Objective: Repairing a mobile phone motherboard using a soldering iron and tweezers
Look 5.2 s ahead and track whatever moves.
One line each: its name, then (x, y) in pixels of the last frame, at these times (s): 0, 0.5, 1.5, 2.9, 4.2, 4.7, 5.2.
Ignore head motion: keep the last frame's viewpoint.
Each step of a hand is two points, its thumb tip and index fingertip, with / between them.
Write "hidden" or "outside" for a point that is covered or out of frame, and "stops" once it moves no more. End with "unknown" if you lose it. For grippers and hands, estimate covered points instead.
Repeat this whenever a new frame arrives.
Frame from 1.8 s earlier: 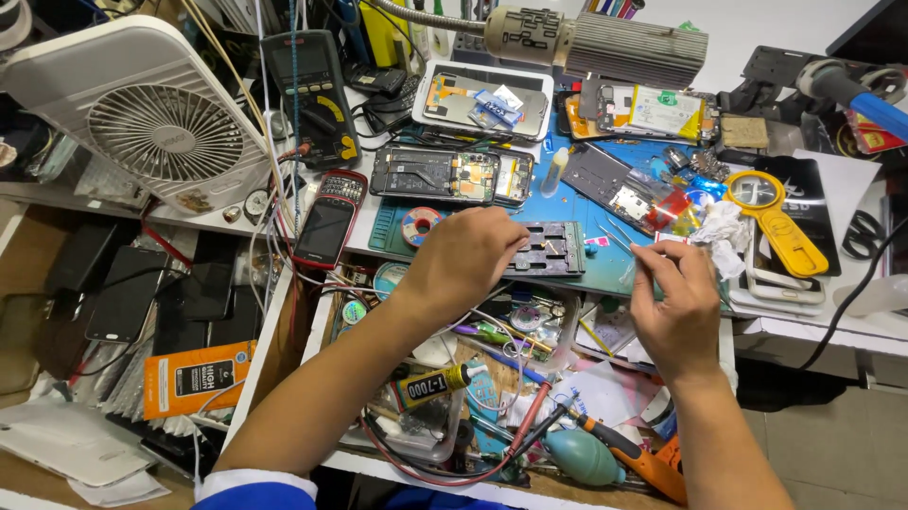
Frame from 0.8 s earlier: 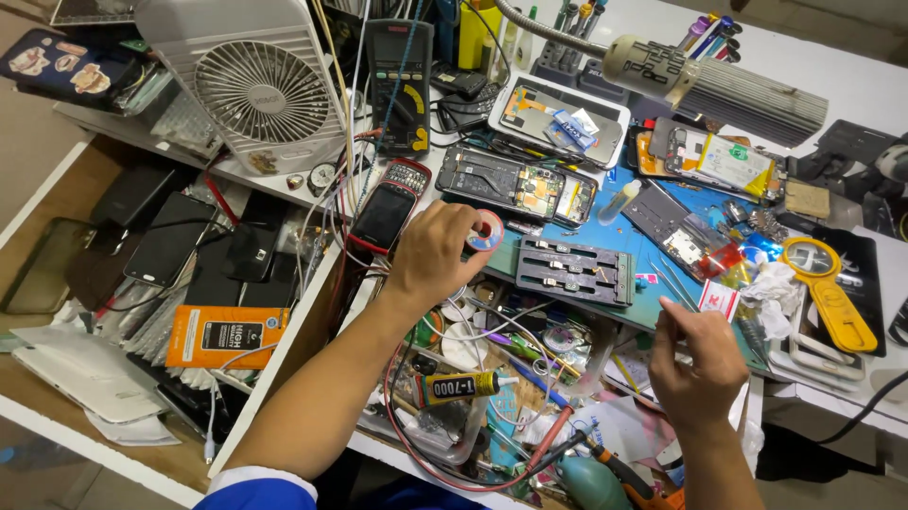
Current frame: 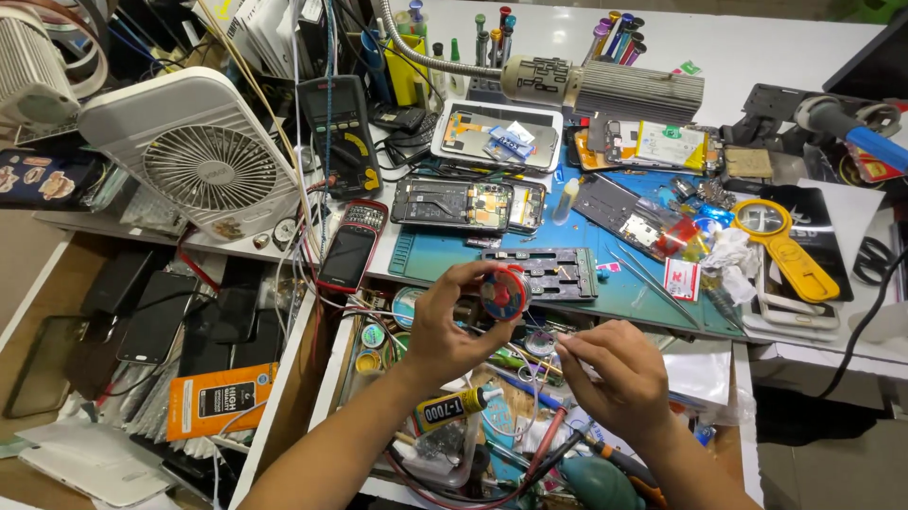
red and blue solder wire spool: (502, 292) (537, 316) (508, 291) (458, 258) stops
blue-handled soldering iron: (861, 136) (861, 136) (861, 136) (861, 136) (655, 319) (648, 328) (633, 334)
left hand: (517, 321)/(495, 269) (538, 336)/(527, 295) (503, 302)/(515, 294) (559, 273)/(563, 262) (546, 276)/(536, 279) stops
right hand: (556, 350)/(561, 344) (549, 344)/(550, 349) (586, 335)/(571, 348) (803, 198)/(835, 187) (634, 309)/(646, 310) (624, 318)/(639, 314) (608, 321)/(623, 318)

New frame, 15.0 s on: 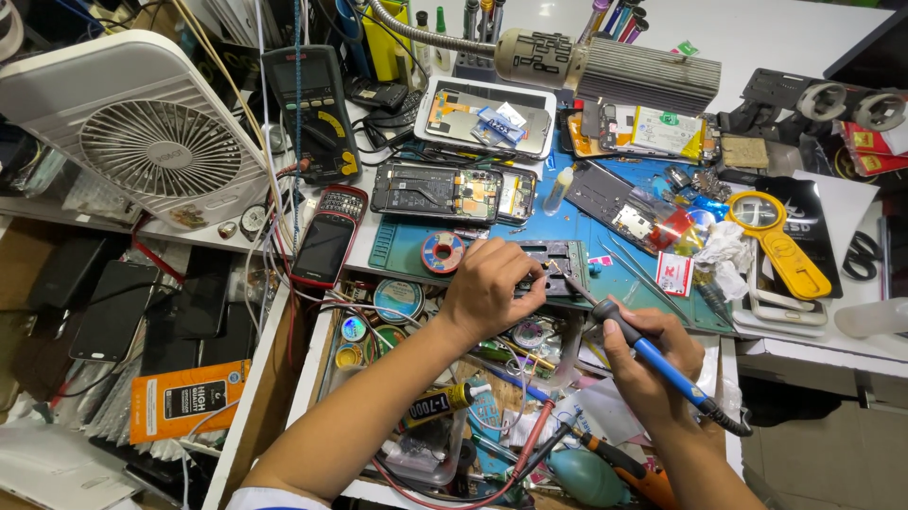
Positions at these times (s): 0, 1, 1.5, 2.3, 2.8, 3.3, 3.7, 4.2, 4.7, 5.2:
left hand: (539, 276)/(532, 279) (544, 283)/(539, 281) (545, 281)/(538, 280) (547, 286)/(552, 269) (548, 285)/(554, 265) (547, 285)/(555, 265) (544, 282)/(539, 277) (546, 280)/(551, 258) (547, 283)/(551, 264) (544, 282)/(540, 275)

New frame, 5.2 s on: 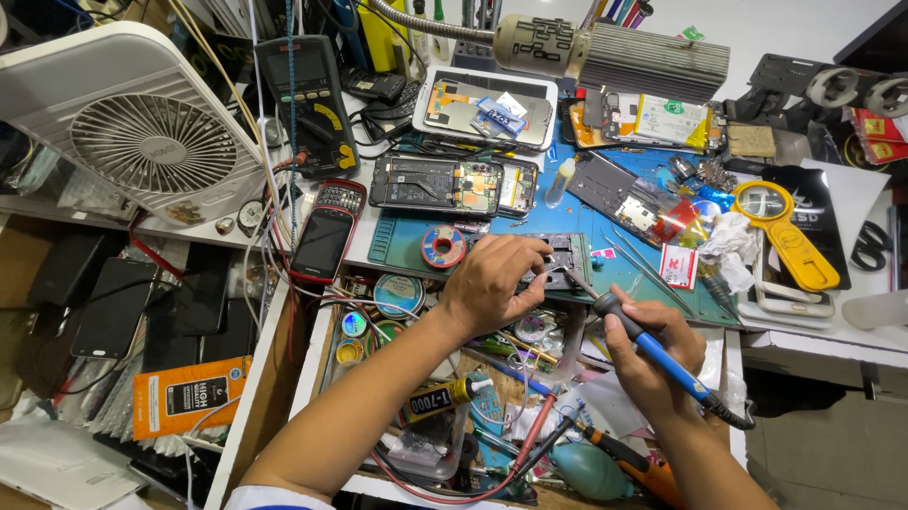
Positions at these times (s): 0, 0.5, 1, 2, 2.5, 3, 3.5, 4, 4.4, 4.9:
blue-handled soldering iron: (647, 344) (642, 343) (640, 343) (640, 342) (643, 341) (643, 342) (644, 340) (676, 338) (781, 132) (739, 224)
left hand: (545, 276)/(541, 269) (539, 274)/(533, 272) (536, 270)/(529, 276) (538, 273)/(528, 276) (540, 274)/(530, 277) (540, 277)/(530, 281) (539, 276)/(529, 280) (536, 277)/(529, 278) (534, 279)/(531, 276) (526, 280)/(521, 275)
right hand: (610, 321)/(624, 316) (605, 321)/(621, 314) (599, 315)/(614, 307) (598, 315)/(615, 310) (603, 315)/(619, 310) (604, 315)/(619, 310) (607, 314)/(622, 310) (641, 303)/(660, 299) (735, 115)/(751, 106) (724, 71)/(727, 66)

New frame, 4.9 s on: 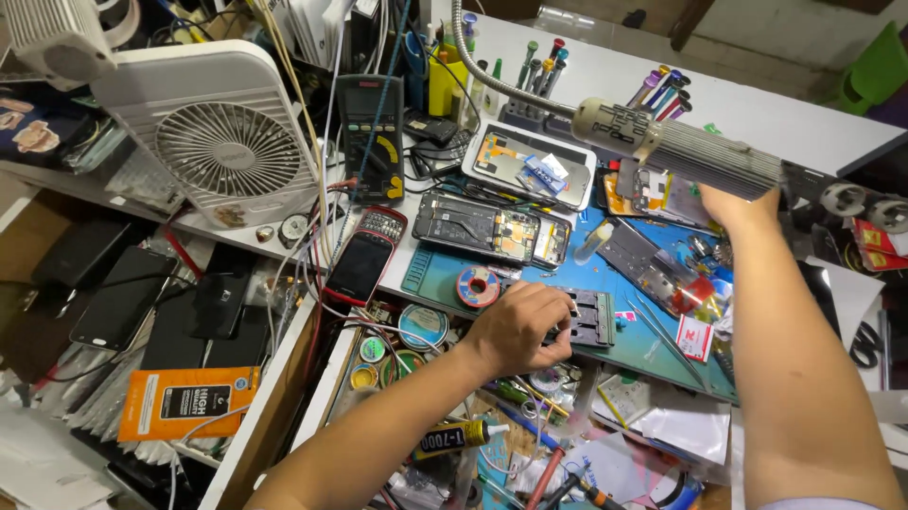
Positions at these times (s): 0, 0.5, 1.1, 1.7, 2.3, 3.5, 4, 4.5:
blue-handled soldering iron: (765, 305) (723, 386) (747, 404) (742, 409) (740, 409) (746, 422) (754, 428) (754, 428)
left hand: (562, 328)/(560, 324) (573, 319)/(568, 321) (577, 308)/(566, 305) (572, 310)/(585, 293) (572, 306)/(581, 280) (625, 306)/(582, 280) (617, 301)/(575, 275) (618, 303)/(577, 277)
right hand: (750, 167)/(753, 163) (694, 346)/(706, 344) (718, 361)/(732, 356) (714, 365)/(731, 360) (713, 367)/(730, 363) (715, 388)/(737, 378) (720, 403)/(728, 393) (717, 401)/(727, 393)

